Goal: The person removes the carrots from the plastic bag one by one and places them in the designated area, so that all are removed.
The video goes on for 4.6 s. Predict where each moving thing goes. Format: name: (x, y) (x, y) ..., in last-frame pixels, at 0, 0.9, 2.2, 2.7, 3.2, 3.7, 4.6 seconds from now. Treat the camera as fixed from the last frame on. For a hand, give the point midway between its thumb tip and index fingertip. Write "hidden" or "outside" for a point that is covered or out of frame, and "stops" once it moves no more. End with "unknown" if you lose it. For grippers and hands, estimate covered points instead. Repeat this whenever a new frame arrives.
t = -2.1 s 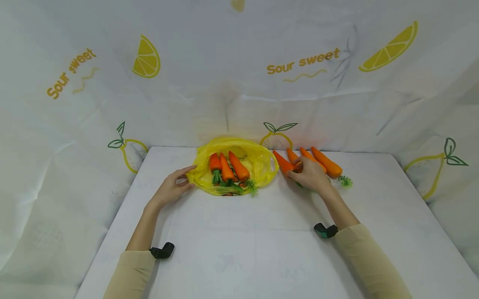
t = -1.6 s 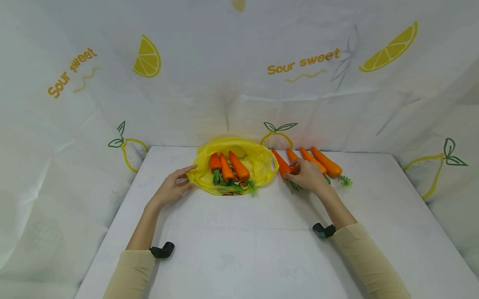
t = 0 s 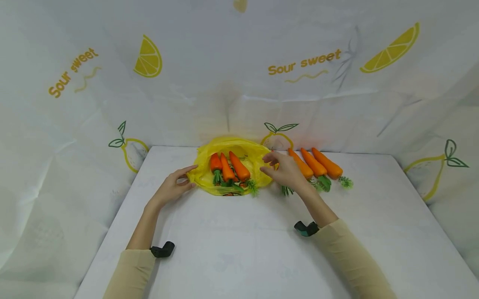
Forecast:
orange carrot with feathery leaves: (239, 168) (239, 167) (241, 162) (249, 159) (270, 154) (311, 148) (354, 159)
right hand: (268, 165) (248, 170) (248, 169) (256, 166) (278, 161) (319, 154) (364, 160)

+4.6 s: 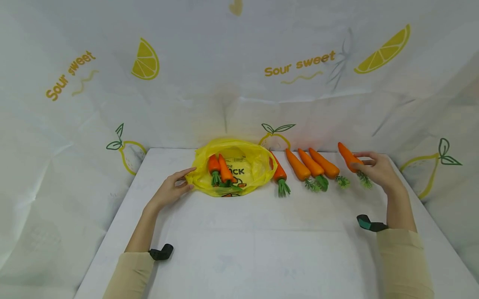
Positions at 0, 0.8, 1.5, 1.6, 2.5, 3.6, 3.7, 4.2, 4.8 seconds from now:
orange carrot with feathery leaves: (350, 159) (341, 164) stops
right hand: (360, 159) (353, 167) (353, 166) (353, 165) (321, 155) (257, 163) (253, 165) (236, 172) (229, 177)

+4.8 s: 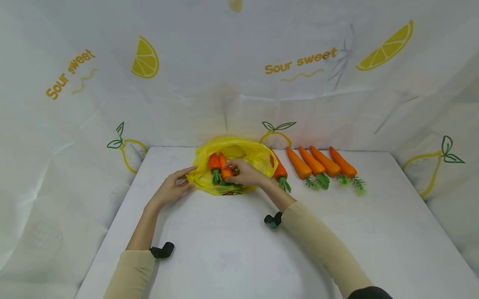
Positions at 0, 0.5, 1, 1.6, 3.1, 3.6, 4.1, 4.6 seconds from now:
orange carrot with dark leaves: (225, 169) (226, 168) (230, 167) (256, 154) (302, 193) (302, 194) (302, 192) (303, 190)
right hand: (229, 175) (228, 174) (235, 171) (263, 159) (310, 199) (309, 201) (312, 196) (306, 174)

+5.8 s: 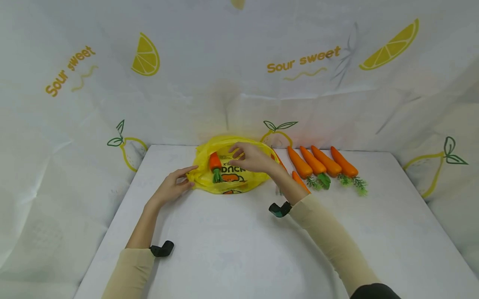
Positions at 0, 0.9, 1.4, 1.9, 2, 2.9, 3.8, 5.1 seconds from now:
red-orange carrot with green stalks: (215, 161) (215, 161) (216, 161) (218, 160) (219, 160) (235, 163) (313, 167) (328, 193)
right hand: (234, 159) (219, 163) (221, 162) (223, 162) (225, 161) (246, 169) (327, 177) (341, 205)

